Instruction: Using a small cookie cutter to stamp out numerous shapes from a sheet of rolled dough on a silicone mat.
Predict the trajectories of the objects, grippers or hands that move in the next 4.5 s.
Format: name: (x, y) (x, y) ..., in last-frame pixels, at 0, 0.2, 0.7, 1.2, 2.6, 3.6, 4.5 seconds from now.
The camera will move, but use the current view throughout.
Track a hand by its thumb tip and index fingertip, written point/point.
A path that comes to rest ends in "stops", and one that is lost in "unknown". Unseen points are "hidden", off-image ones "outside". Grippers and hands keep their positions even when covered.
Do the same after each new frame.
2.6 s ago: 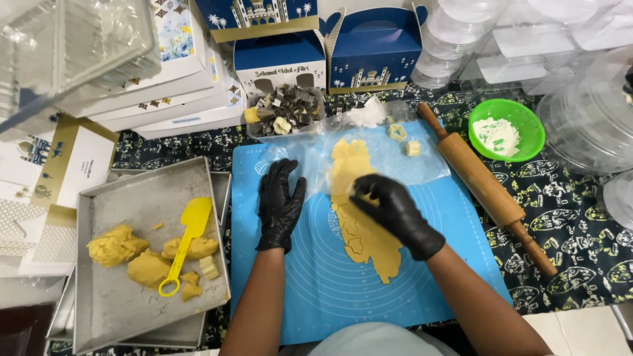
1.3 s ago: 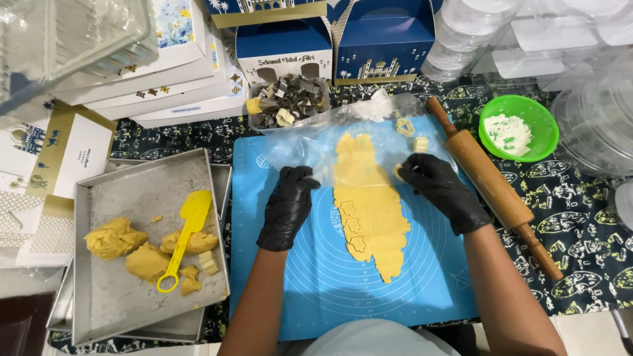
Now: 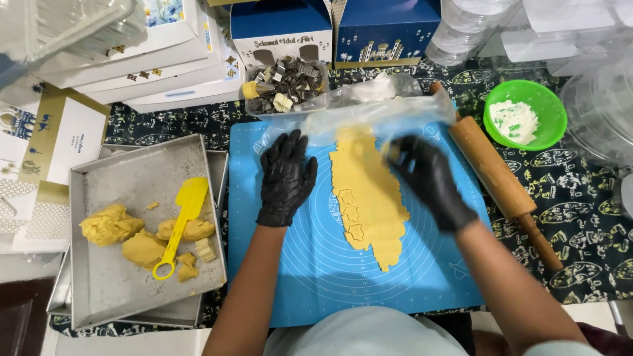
small cookie cutter: (390, 152) (376, 217) (374, 230) (374, 230) (374, 231) (373, 224) (408, 193)
clear plastic sheet: (356, 117) (356, 117) (356, 117) (356, 117) (356, 117) (356, 117) (370, 116)
left hand: (313, 159)/(306, 139) (314, 162)/(306, 140) (310, 158)/(307, 143) (309, 158)/(307, 143) (309, 159)/(308, 144) (309, 158)/(307, 143) (312, 126)/(320, 107)
right hand: (381, 164)/(388, 146) (368, 233)/(368, 212) (367, 243)/(367, 219) (367, 243)/(366, 219) (362, 241)/(366, 220) (370, 238)/(371, 229) (404, 202)/(415, 188)

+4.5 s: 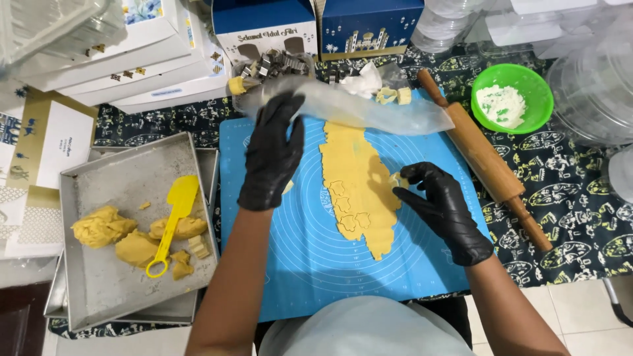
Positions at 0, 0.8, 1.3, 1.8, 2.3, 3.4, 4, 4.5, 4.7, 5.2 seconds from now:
small cookie cutter: (398, 182) hidden hidden (570, 171) (443, 158) (360, 199) stops
clear plastic sheet: (354, 107) (469, 15) (562, 146) (518, 209) (517, 201) stops
left hand: (298, 119)/(305, 100) (461, 72)/(525, 31) (518, 232)/(563, 205) (444, 235)/(465, 221) (270, 172)/(260, 152) (275, 168)/(263, 153) stops
right hand: (394, 191)/(403, 177) (467, 175)/(484, 142) unknown

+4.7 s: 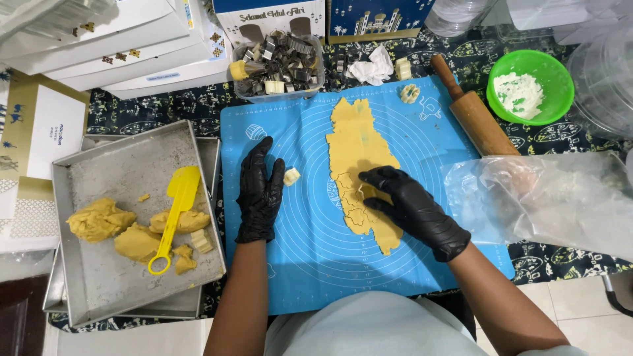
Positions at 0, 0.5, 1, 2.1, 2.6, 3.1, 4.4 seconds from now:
small cookie cutter: (368, 191) (369, 194) (368, 196) (366, 191) (366, 195) (367, 196) (399, 212)
right hand: (364, 202)/(360, 178) (361, 205)/(360, 184) (363, 206)/(360, 186) (364, 204)/(357, 187) (360, 208)/(357, 192) (361, 206)/(356, 188) (396, 223)/(392, 198)

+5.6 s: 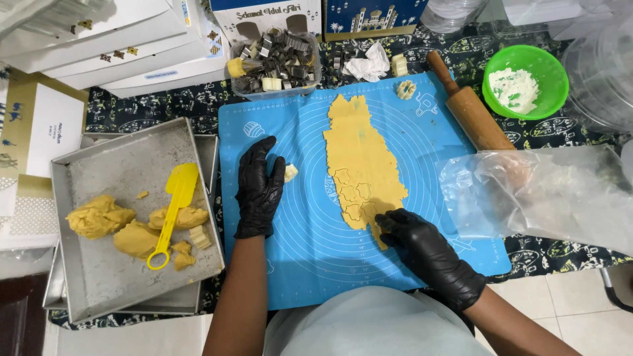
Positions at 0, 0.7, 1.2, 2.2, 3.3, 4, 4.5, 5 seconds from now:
small cookie cutter: (382, 226) (381, 225) (384, 225) (390, 206) (388, 209) stops
right hand: (382, 238)/(378, 228) (377, 237)/(375, 226) (376, 236)/(375, 217) (384, 216)/(382, 196) (380, 220)/(382, 208) stops

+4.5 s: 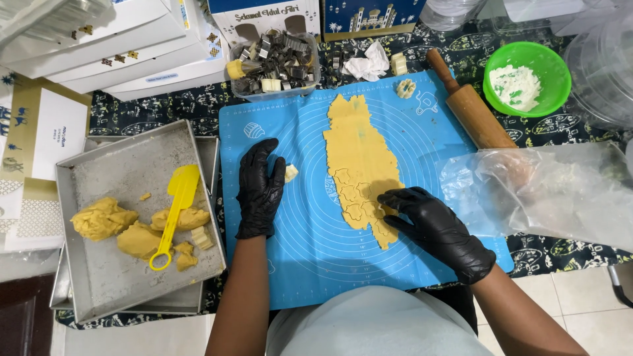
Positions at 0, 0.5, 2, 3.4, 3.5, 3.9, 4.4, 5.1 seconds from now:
small cookie cutter: (388, 210) (387, 209) (387, 210) (384, 187) stops
right hand: (382, 219)/(381, 203) (384, 220)/(380, 205) (380, 219)/(382, 207) (378, 198)/(377, 179) (377, 199)/(375, 178) (375, 199)/(376, 183) (376, 201)/(377, 184) (383, 193)/(380, 180)

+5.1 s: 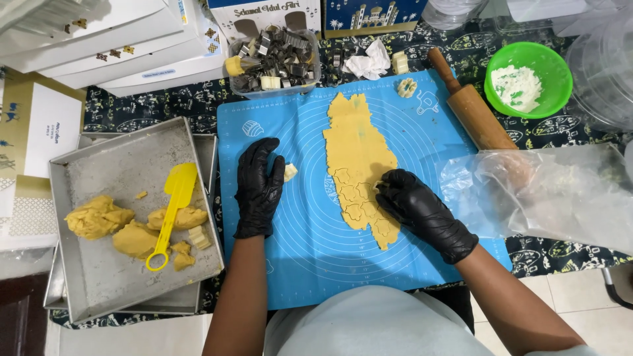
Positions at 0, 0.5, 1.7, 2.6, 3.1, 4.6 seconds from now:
small cookie cutter: (379, 187) (383, 168) (356, 171) (355, 171) (357, 164) (374, 169)
right hand: (383, 193)/(379, 180) (373, 181)/(377, 177) (349, 180)/(349, 166) (354, 183)/(356, 172) (355, 176)/(355, 172) (371, 177)/(370, 161)

